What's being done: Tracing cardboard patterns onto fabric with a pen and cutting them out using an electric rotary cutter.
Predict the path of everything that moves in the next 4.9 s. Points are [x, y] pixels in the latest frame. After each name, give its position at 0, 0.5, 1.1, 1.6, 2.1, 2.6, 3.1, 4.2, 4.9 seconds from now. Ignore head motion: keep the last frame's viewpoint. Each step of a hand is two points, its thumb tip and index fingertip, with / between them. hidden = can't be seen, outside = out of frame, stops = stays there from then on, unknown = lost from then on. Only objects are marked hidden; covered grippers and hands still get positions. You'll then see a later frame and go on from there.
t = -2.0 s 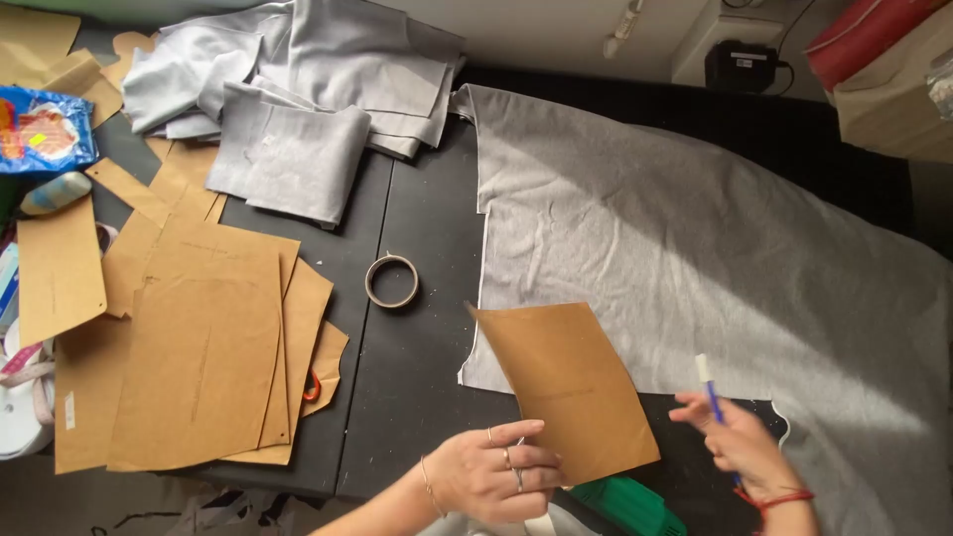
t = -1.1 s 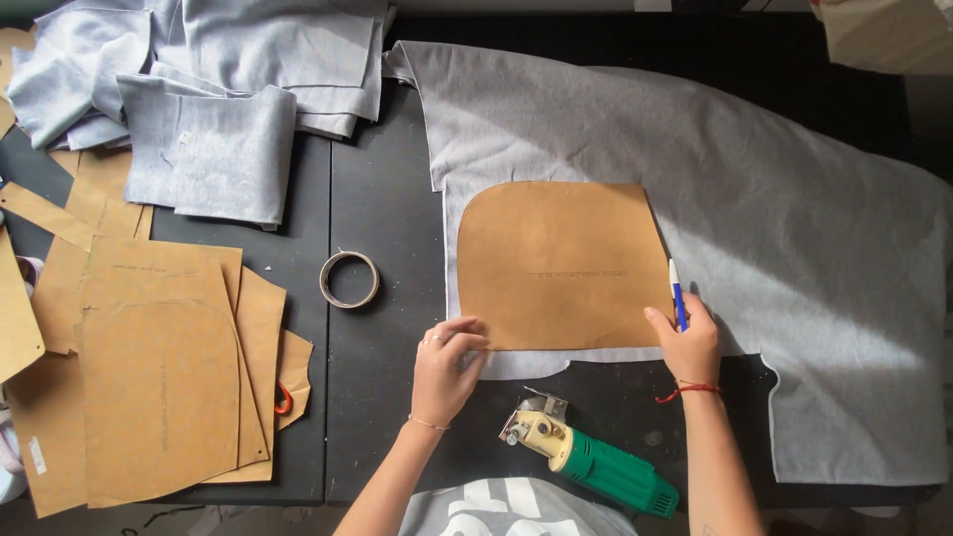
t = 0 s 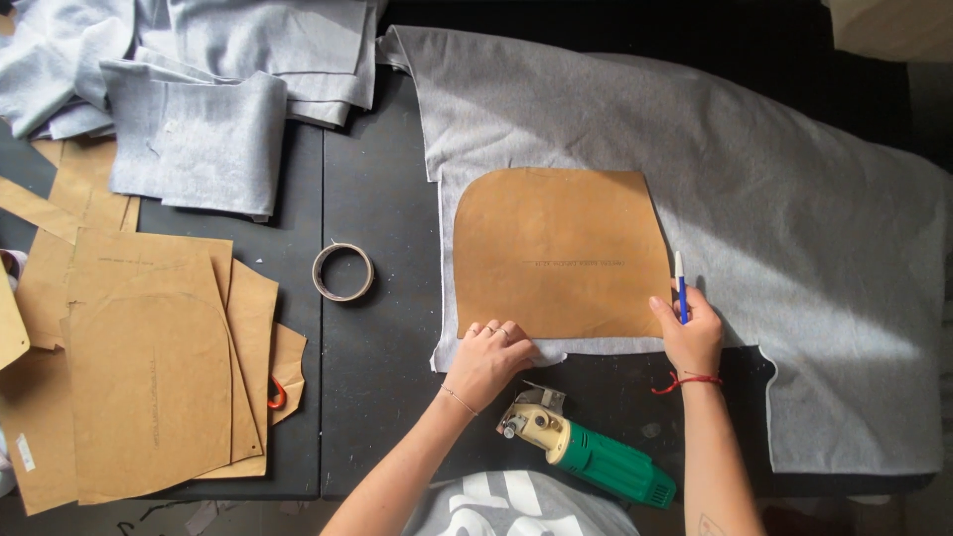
blue pen with white cap: [682, 293] [669, 294] [668, 296] [672, 292] [534, 282] [452, 252] [483, 151] [662, 215] [731, 383]
left hand: [533, 361]/[528, 354] [529, 356]/[537, 338] [543, 354]/[534, 304] [508, 264]/[502, 223] [520, 351]/[523, 308] [519, 354]/[527, 304] [506, 324]/[516, 283] [611, 292]/[614, 250] [600, 302]/[605, 266]
right hand: [655, 300]/[671, 287] [652, 302]/[669, 286] [648, 305]/[665, 290] [642, 303]/[668, 285] [506, 296]/[501, 290] [446, 278]/[448, 279] [465, 173]/[468, 170] [649, 202]/[650, 191] [722, 358]/[729, 334]

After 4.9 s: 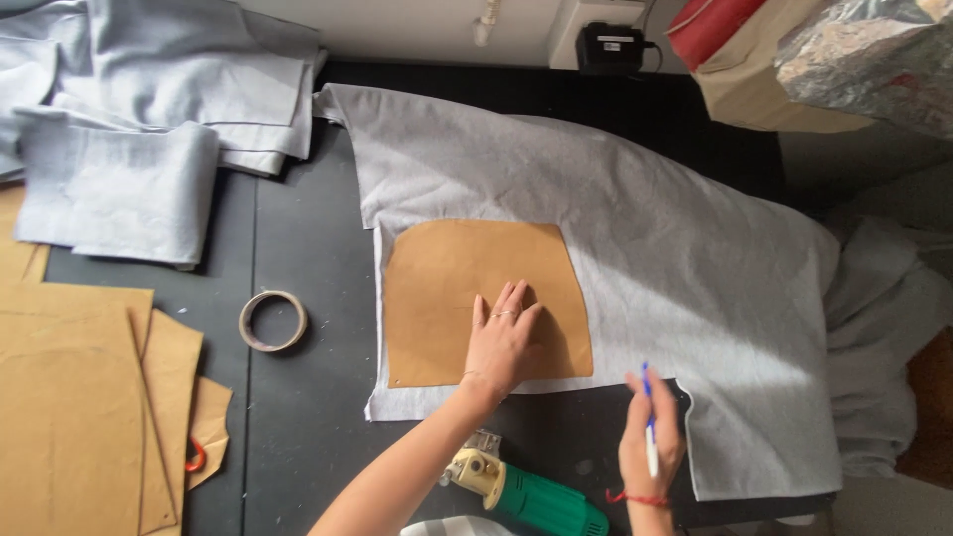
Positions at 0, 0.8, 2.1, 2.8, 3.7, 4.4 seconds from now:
rounded brown cardboard pattern: [484, 301] [484, 301] [484, 301] [494, 311] [209, 441] [214, 435]
blue pen with white cap: [649, 420] [615, 389] [620, 376] [673, 411] stops
green electric rotary cutter: [524, 494] [524, 494] [524, 494] [513, 485] [639, 495] [628, 472]
left hand: [535, 345]/[537, 310] [387, 396]/[389, 384] [390, 396]/[388, 389] [421, 385]/[384, 364] outside [561, 407]/[573, 390]
right hand: [642, 395]/[647, 372] [593, 376]/[594, 361] [586, 385]/[585, 378] [514, 535]/[532, 480] [619, 498]/[630, 491] [602, 468]/[624, 460]

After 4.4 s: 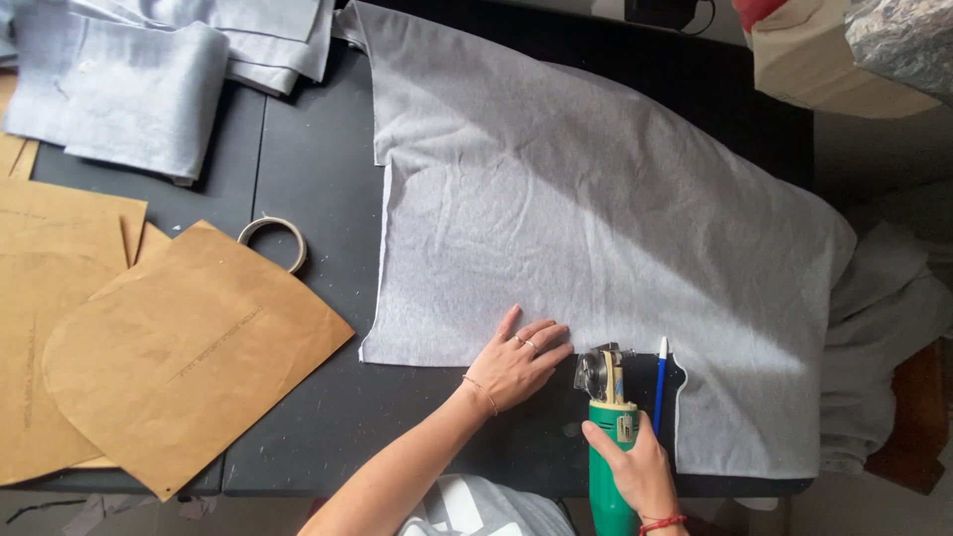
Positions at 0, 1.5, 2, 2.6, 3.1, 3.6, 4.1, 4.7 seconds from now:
green electric rotary cutter: [610, 435] [620, 280] [642, 230] [625, 174] [558, 151] [485, 141] [425, 183] [677, 374]
left hand: [554, 364]/[569, 347] [550, 371]/[568, 349] [539, 347]/[556, 327] [538, 336]/[545, 331] [530, 337]/[537, 332] [523, 342]/[528, 339] [485, 373]/[495, 373] [442, 391]/[454, 371]
right hand: [589, 426]/[610, 422] [594, 267]/[605, 258] [614, 237]/[623, 219] [622, 198]/[616, 182] [555, 176]/[548, 160] [486, 168]/[482, 150] [422, 211]/[417, 178] [679, 407]/[665, 362]

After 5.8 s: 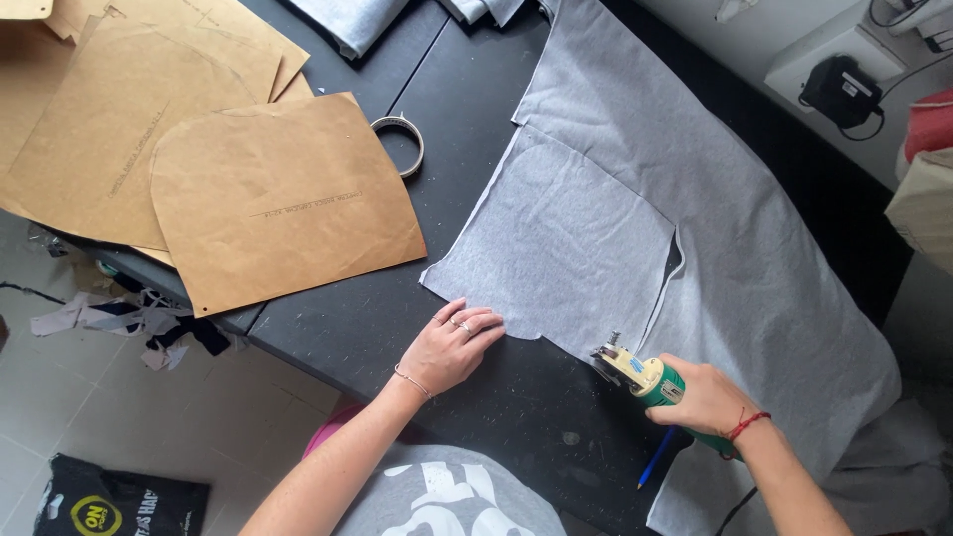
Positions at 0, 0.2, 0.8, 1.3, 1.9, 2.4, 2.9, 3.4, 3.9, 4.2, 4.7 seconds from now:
green electric rotary cutter: [664, 387] [650, 378] [598, 346] [545, 314] [486, 309] [434, 341] [425, 345] [416, 339] [412, 316] [425, 298] [442, 236]
thin gray fabric strip: hidden hidden hidden [494, 320] [419, 268] [430, 285] [420, 286] [415, 282] [412, 284] [415, 283] [394, 273]
left hand: [487, 342]/[504, 329] [483, 340]/[502, 328] [480, 337]/[495, 328] [475, 335]/[487, 332] [378, 271]/[393, 275] [423, 273]/[420, 245] [416, 256]/[404, 250] [410, 256]/[403, 254] [412, 264]/[398, 267] [404, 268]/[395, 272] [377, 265]/[364, 264]
right hand: [652, 416]/[654, 387] [634, 410]/[644, 374] [581, 378]/[592, 338] [526, 348]/[543, 313] [458, 326]/[481, 300] [408, 323]/[436, 336] [402, 324]/[432, 340] [391, 320]/[420, 338] [393, 285]/[420, 304] [407, 267]/[429, 293] [425, 201]/[444, 226]

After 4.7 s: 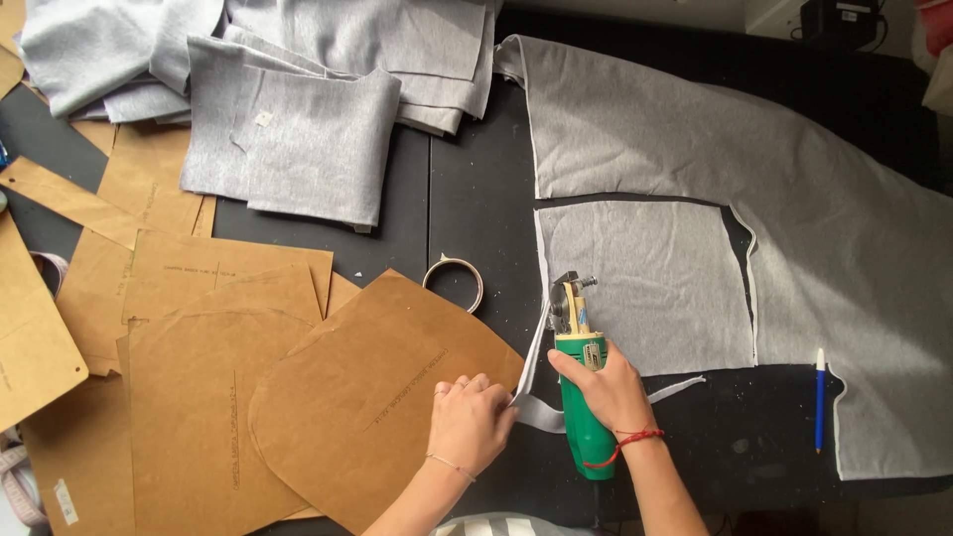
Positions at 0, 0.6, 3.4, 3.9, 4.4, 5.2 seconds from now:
rounded brown cardboard pattern: [380, 399] [380, 399] [380, 399] [380, 399] [405, 386] outside
green electric rotary cutter: [582, 372] [566, 308] hidden hidden [691, 419] [691, 419]
small gray fabric panel: [648, 286] [648, 286] [689, 290] outside [129, 19] [129, 19]
thin gray fabric strip: [533, 408] [461, 379] hidden hidden hidden hidden
left hand: [513, 409]/[501, 415] [442, 379]/[429, 390] [698, 285]/[678, 268] outside [390, 326]/[367, 292] outside
right hand: [554, 353]/[568, 354] [545, 276]/[552, 302] unknown

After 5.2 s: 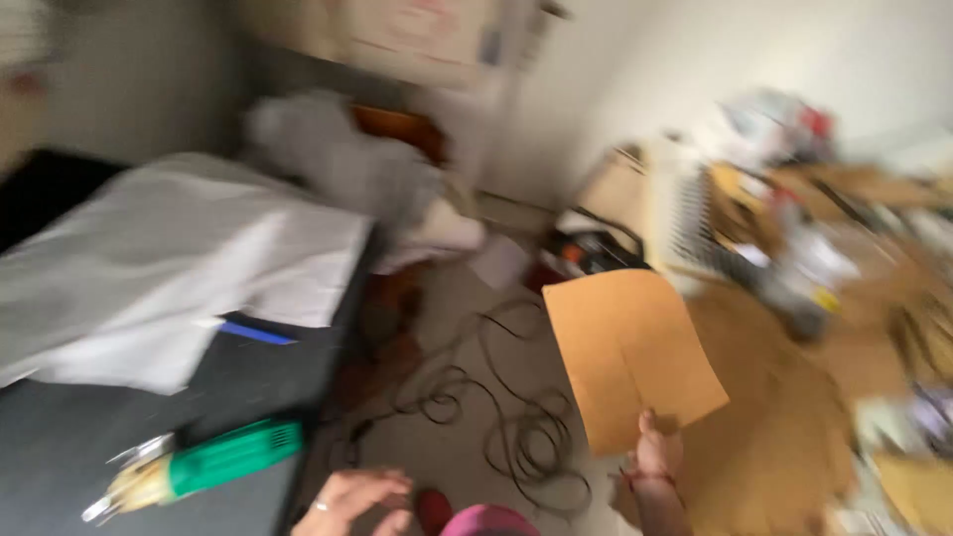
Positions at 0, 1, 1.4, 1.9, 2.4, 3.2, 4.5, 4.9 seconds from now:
blue pen with white cap: [250, 332] [230, 339] [166, 362] [229, 319] [219, 321] outside [95, 482] outside
large gray fabric sheet: [186, 268] [186, 268] outside outside outside outside outside outside
left hand: [407, 512]/[406, 487] outside outside outside outside outside outside outside
right hand: [647, 405]/[638, 438] [218, 364]/[195, 347] [121, 390]/[117, 378] [159, 353]/[159, 342] [137, 375]/[149, 358] outside outside outside

